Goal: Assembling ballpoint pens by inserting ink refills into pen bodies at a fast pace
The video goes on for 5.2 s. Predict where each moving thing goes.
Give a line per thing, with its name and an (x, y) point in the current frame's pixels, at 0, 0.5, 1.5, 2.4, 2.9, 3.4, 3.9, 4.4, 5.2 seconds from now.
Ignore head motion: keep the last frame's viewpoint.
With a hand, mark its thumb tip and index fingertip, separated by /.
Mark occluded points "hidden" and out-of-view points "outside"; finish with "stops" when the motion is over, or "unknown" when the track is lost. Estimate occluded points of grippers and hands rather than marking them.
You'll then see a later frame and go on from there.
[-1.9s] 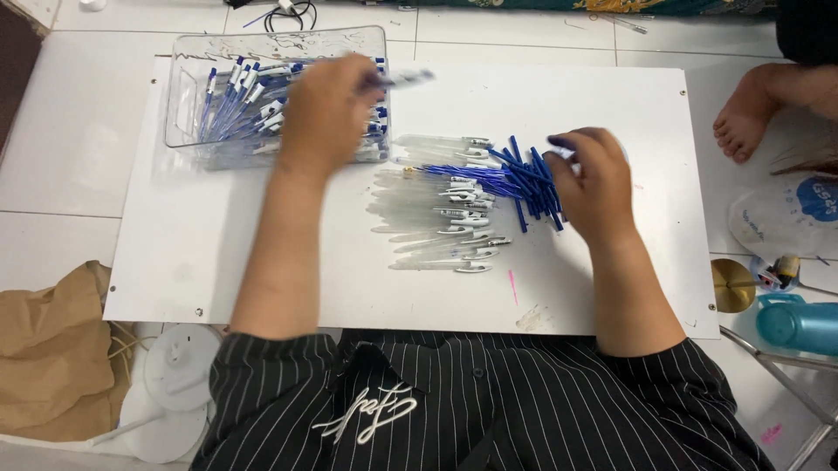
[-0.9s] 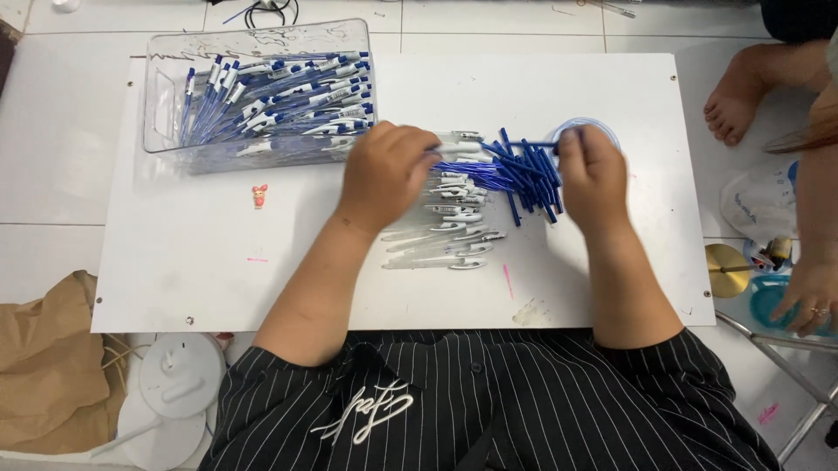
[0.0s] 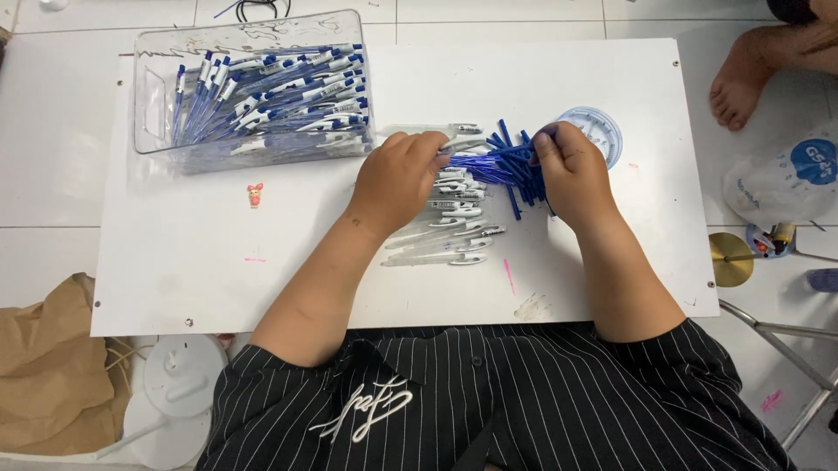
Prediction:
clear pen with white clip: (439, 148) (439, 152) (450, 180) hidden hidden hidden hidden hidden hidden
clear pen with white clip: hidden hidden hidden hidden (316, 53) (466, 166) (464, 176) (417, 147) (431, 160)
blue plastic pen tube: hidden hidden hidden hidden hidden (511, 163) (501, 177) (523, 140) (513, 152)
left hand: (445, 154)/(444, 144) (433, 154)/(437, 150) (446, 181)/(454, 175) (325, 110)/(319, 95) (306, 63)/(304, 58) (460, 173)/(462, 154) (461, 182)/(461, 165) (416, 155)/(420, 137) (429, 170)/(437, 156)
right hand: (543, 137)/(530, 146) (547, 160)/(547, 147) (542, 140)/(543, 165) (566, 133)/(572, 134) (548, 131)/(551, 124) (514, 164)/(505, 157) (513, 170)/(502, 183) (575, 143)/(564, 142) (546, 150)/(534, 153)

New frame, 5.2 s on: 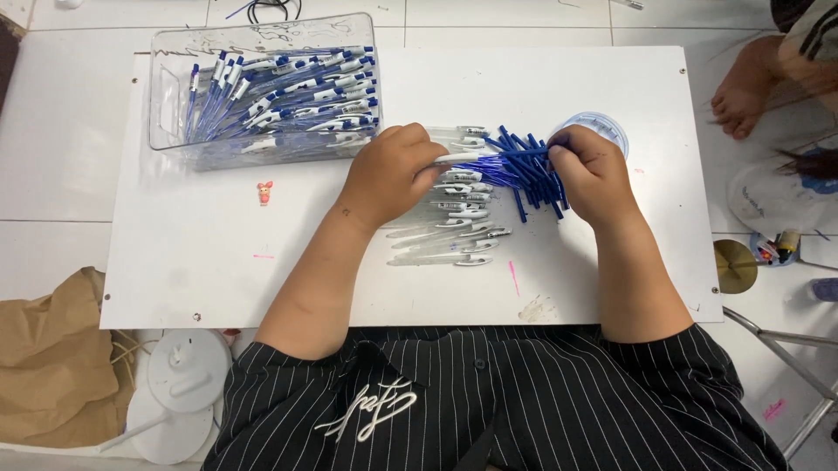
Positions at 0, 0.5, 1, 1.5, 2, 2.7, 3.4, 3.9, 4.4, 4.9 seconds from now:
clear pen with white clip: (439, 160) (432, 161) (498, 182) (502, 186) (493, 181) (445, 189) hidden hidden hidden hidden
clear pen with white clip: hidden hidden hidden hidden hidden hidden hidden (460, 132) (481, 170) (465, 161)
left hand: (437, 169)/(445, 155) (422, 168)/(428, 158) (474, 162)/(479, 169) (467, 159)/(468, 170) (462, 156)/(460, 163) (445, 202)/(452, 164) (329, 111)/(333, 106) (436, 135)/(450, 124) (466, 172)/(472, 160) (456, 164)/(462, 152)
right hand: (554, 152)/(542, 154) (561, 171)/(565, 160) (532, 147)/(508, 177) (519, 158)/(508, 198) (513, 163)/(508, 199) (572, 134)/(588, 133) (563, 145)/(569, 139) (521, 168)/(515, 147) (531, 166)/(524, 167) (560, 145)/(550, 163)

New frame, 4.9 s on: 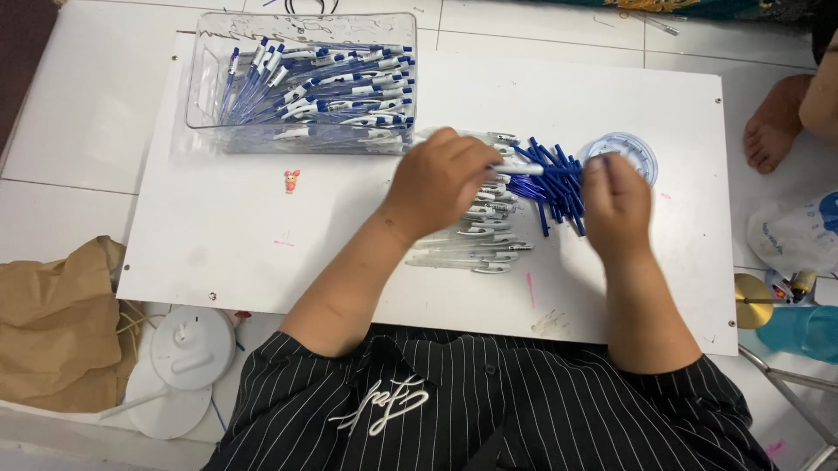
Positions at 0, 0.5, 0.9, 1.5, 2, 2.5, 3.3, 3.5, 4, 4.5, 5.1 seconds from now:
clear pen with white clip: (500, 167) (469, 141) (504, 176) (459, 134) (503, 170) (484, 187) hidden hidden hidden hidden hidden
clear pen with white clip: hidden hidden hidden hidden hidden hidden (293, 67) (372, 81) (500, 202) (512, 200) (514, 187)
left hand: (491, 169)/(498, 158) (461, 145)/(465, 136) (491, 173)/(501, 169) (451, 138)/(460, 129) (494, 170)/(499, 169) (478, 195)/(487, 183) (292, 71)/(284, 66) (375, 70)/(392, 71) (503, 209)/(517, 189) (502, 208)/(518, 194) (484, 187)/(506, 177)
right hand: (594, 160)/(580, 178) (584, 184)/(588, 180) (551, 185)/(544, 171) (565, 172)/(561, 159) (539, 181)/(531, 172) (621, 167)/(623, 157) (615, 156)/(620, 148) (596, 165)/(602, 150) (541, 200)/(539, 191) (546, 192)/(536, 197) (574, 179)/(559, 198)

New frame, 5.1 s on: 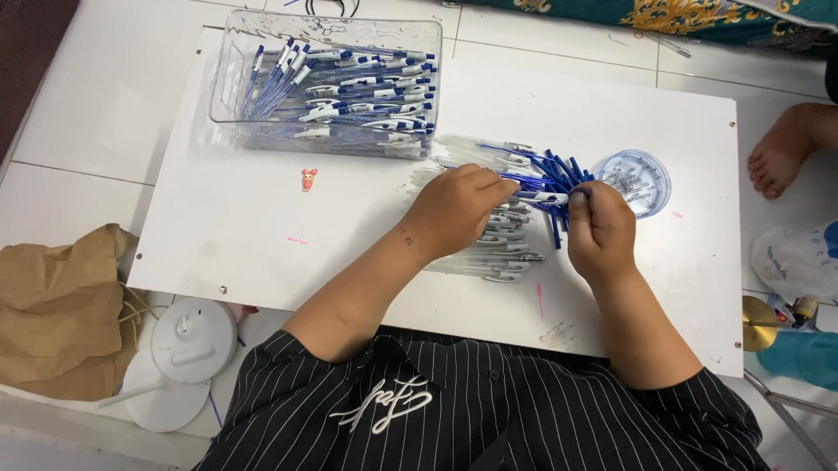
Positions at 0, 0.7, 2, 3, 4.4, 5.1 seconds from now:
clear pen with white clip: (524, 195) (471, 145) (462, 134) (485, 186) hidden hidden
blue plastic pen tube: (574, 199) (596, 163) (569, 170) hidden hidden hidden
thin blue ink refill: hidden hidden hidden (536, 110) (528, 100) (520, 164)
left hand: (494, 193)/(517, 185) (446, 151)/(470, 138) (441, 134)/(462, 125) (474, 189)/(483, 183) (517, 207)/(502, 186) (345, 60)/(349, 47)
right hand: (584, 190)/(568, 209) (632, 166)/(620, 170) (589, 176)/(580, 166) (606, 168)/(604, 160) (551, 106)/(550, 102) (531, 173)/(530, 167)

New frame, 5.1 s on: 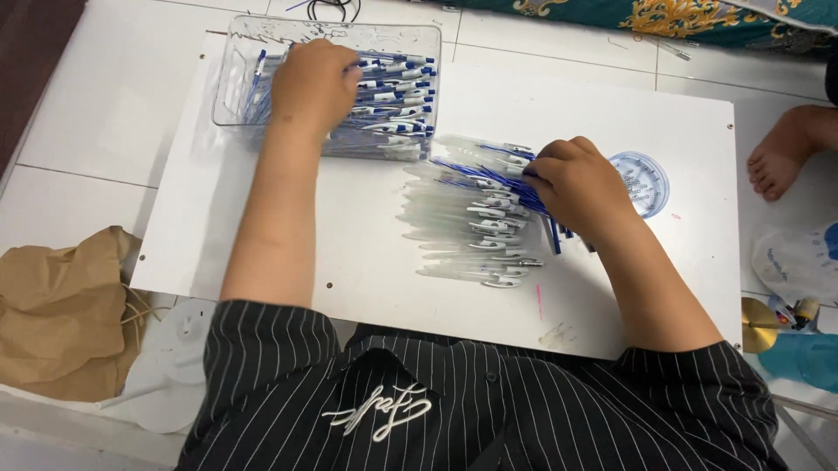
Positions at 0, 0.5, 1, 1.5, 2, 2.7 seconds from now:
thin blue ink refill: (521, 170) (559, 168) (565, 184) hidden hidden hidden
clear pen with white clip: hidden (353, 80) (496, 135) (516, 173) (508, 172) (485, 152)
left hand: (351, 70)/(355, 58) (347, 93)/(349, 86) (479, 118)/(496, 130) (497, 182)/(504, 162) (497, 175)/(499, 168) (480, 158)/(483, 148)
right hand: (532, 179)/(532, 173) (553, 170)/(550, 163) (547, 175)/(546, 154) (568, 177)/(565, 173) (573, 170)/(563, 191) (590, 206)/(595, 188)

